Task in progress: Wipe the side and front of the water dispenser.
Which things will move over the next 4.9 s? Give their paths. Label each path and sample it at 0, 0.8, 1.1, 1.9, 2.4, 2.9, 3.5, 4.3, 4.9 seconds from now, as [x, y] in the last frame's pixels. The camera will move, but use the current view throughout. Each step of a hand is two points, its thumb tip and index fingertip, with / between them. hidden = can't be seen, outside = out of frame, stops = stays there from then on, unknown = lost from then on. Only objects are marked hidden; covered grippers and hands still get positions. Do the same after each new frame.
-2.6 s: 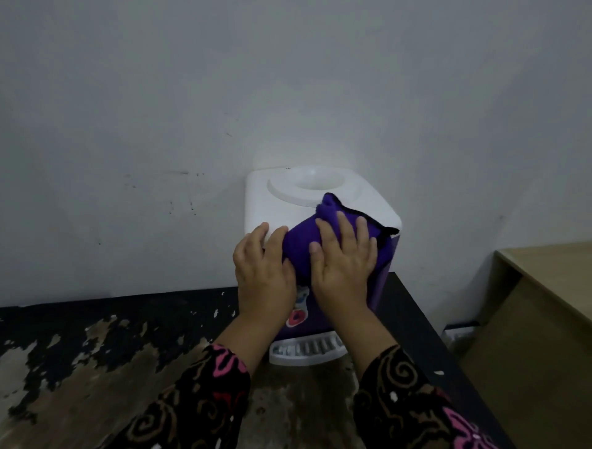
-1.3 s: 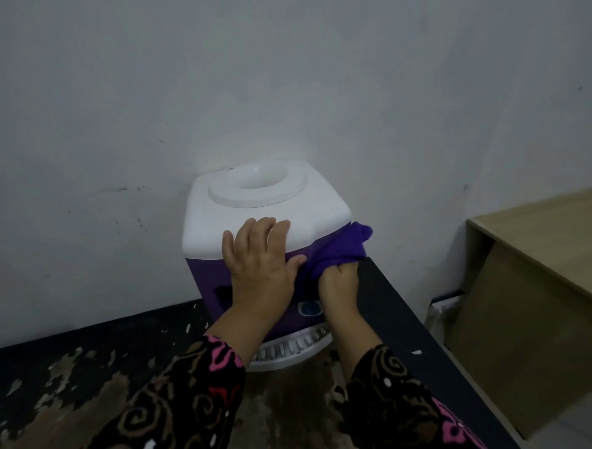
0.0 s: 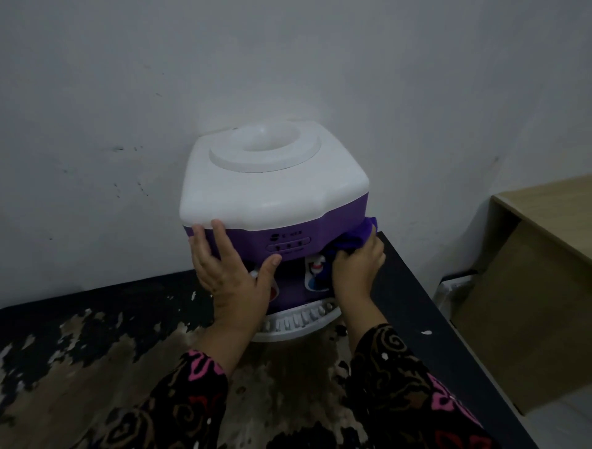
purple cloth: [353, 238] [351, 267] [353, 249] [352, 281] [345, 283] [331, 263] [313, 269] [225, 278] [220, 282]
left hand: [281, 250]/[218, 215] [254, 265]/[199, 234] [226, 268]/[192, 240] [227, 271]/[191, 244] [227, 272]/[191, 245] [225, 274]/[193, 241] [213, 271]/[197, 238] [198, 276]/[201, 242] [201, 282]/[206, 260]
right hand: [348, 252]/[367, 221] [347, 278]/[351, 267] [347, 261]/[357, 244] [344, 290]/[346, 283] [351, 293]/[352, 279] [337, 250]/[337, 237] [317, 259]/[330, 246] [225, 285]/[220, 266] [225, 294]/[224, 261]

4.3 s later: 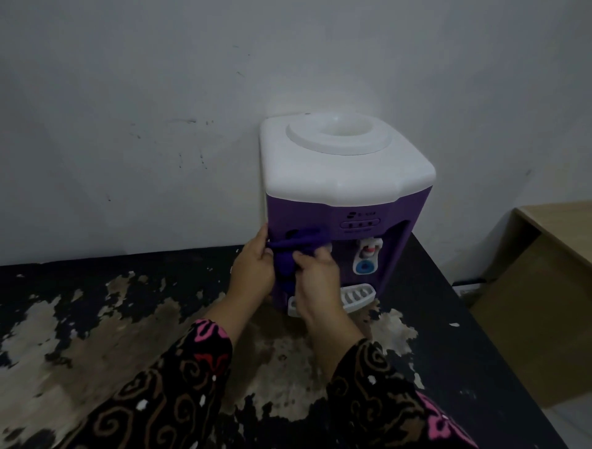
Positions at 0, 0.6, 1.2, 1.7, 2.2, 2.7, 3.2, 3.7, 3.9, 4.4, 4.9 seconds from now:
purple cloth: [294, 248] [282, 254] [286, 273] [324, 286] [326, 272] [327, 266] [327, 268] [325, 263] [317, 269] [303, 276] [324, 281]
left hand: [266, 244]/[270, 215] [265, 251]/[268, 232] [267, 262]/[270, 243] [283, 262]/[270, 236] [287, 261]/[267, 237] [286, 262]/[272, 242] stops
right hand: [292, 255]/[292, 237] [287, 264]/[287, 235] [288, 285]/[286, 261] [331, 287]/[338, 268] [335, 281]/[333, 258] [338, 274]/[337, 251] [341, 275]/[338, 251] [332, 270]/[330, 248] [325, 272]/[330, 252] [313, 283]/[313, 268] [333, 281]/[331, 270]

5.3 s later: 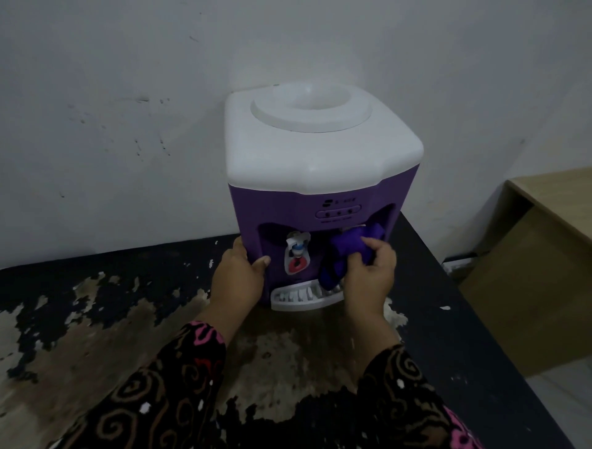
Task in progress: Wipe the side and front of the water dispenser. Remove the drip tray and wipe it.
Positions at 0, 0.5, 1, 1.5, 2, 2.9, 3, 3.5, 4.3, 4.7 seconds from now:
purple cloth: [344, 249] [306, 268] [309, 264] [311, 268] [291, 290] [327, 295] [329, 297] [328, 327] [312, 340] [293, 331]
white drip tray: [313, 295] [313, 295] [313, 295] [313, 295] [313, 295] [311, 286] [312, 288] [309, 331] [304, 355] [303, 358]
left hand: [264, 252]/[250, 237] [265, 254]/[251, 238] [265, 254]/[250, 237] [265, 253]/[251, 238] [266, 259]/[252, 238] [280, 293]/[278, 295] [279, 291]/[275, 292] [274, 324]/[277, 322] [276, 337]/[283, 337] [277, 331]/[283, 330]
right hand: [353, 252]/[356, 238] [318, 265]/[314, 249] [320, 267]/[317, 249] [320, 271]/[321, 249] [303, 285]/[298, 271] [339, 286]/[334, 268] [342, 286]/[334, 268] [320, 300]/[316, 304] [301, 322]/[295, 307] [296, 325]/[295, 316]

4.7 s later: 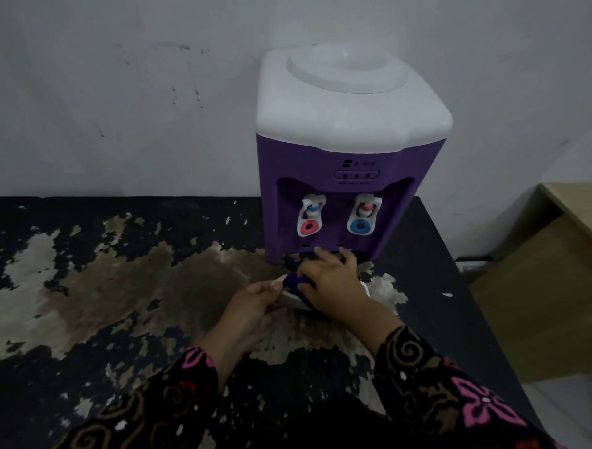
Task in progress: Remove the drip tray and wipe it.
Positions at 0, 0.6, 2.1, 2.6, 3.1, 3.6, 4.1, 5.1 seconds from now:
purple cloth: [296, 285] [318, 315] [323, 311] [322, 312] [329, 324] [324, 326] [322, 324] [335, 318]
white drip tray: [302, 298] [285, 284] [291, 274] [295, 276] [296, 283] [301, 283] [306, 282] [311, 284]
left hand: [281, 283]/[286, 283] [282, 277]/[288, 278] [288, 265]/[294, 268] [288, 266]/[292, 270] [292, 273]/[296, 275] [288, 272]/[293, 275] stops
right hand: [300, 281]/[299, 273] [291, 272]/[290, 269] [303, 266]/[302, 264] [309, 267]/[307, 266] [301, 280]/[308, 277] [310, 284]/[308, 279] [318, 285]/[319, 284] [326, 278]/[327, 280]

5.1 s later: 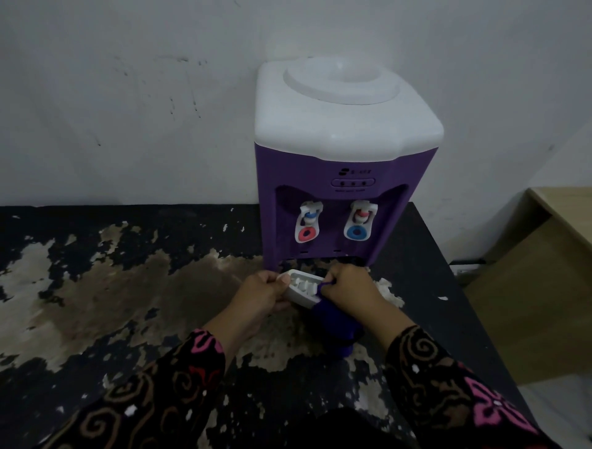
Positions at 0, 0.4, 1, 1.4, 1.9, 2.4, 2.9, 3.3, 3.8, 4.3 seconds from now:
purple cloth: [334, 324] [324, 318] [342, 336] [340, 333] [344, 332] [343, 331] [335, 324] [334, 320] [355, 339] [341, 324]
right hand: [325, 284]/[325, 286] [322, 284]/[326, 285] [328, 295]/[325, 294] [334, 298]/[327, 298] [336, 297]/[332, 297] [334, 297]/[334, 295] [330, 288]/[337, 287] [329, 285]/[338, 284] [347, 297]/[345, 296] [339, 286]/[341, 286]

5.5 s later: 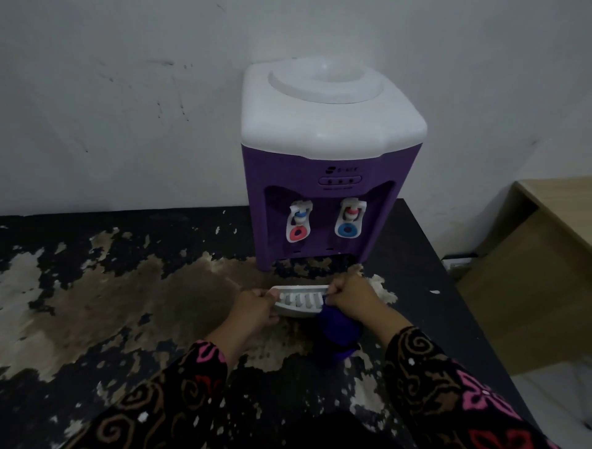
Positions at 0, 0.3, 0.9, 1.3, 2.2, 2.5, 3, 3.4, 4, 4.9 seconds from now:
purple cloth: [337, 330] [348, 336] [338, 340] [343, 329] [341, 321] [341, 327] [341, 329] [358, 331] [352, 330] [362, 326]
right hand: [330, 298]/[329, 298] [336, 295]/[331, 295] [317, 297]/[311, 297] [337, 290]/[338, 289] [339, 289]/[333, 286] [340, 286]/[341, 284] [341, 283]/[337, 284] [349, 289]/[344, 289] [345, 289]/[347, 289] [357, 283]/[358, 281]

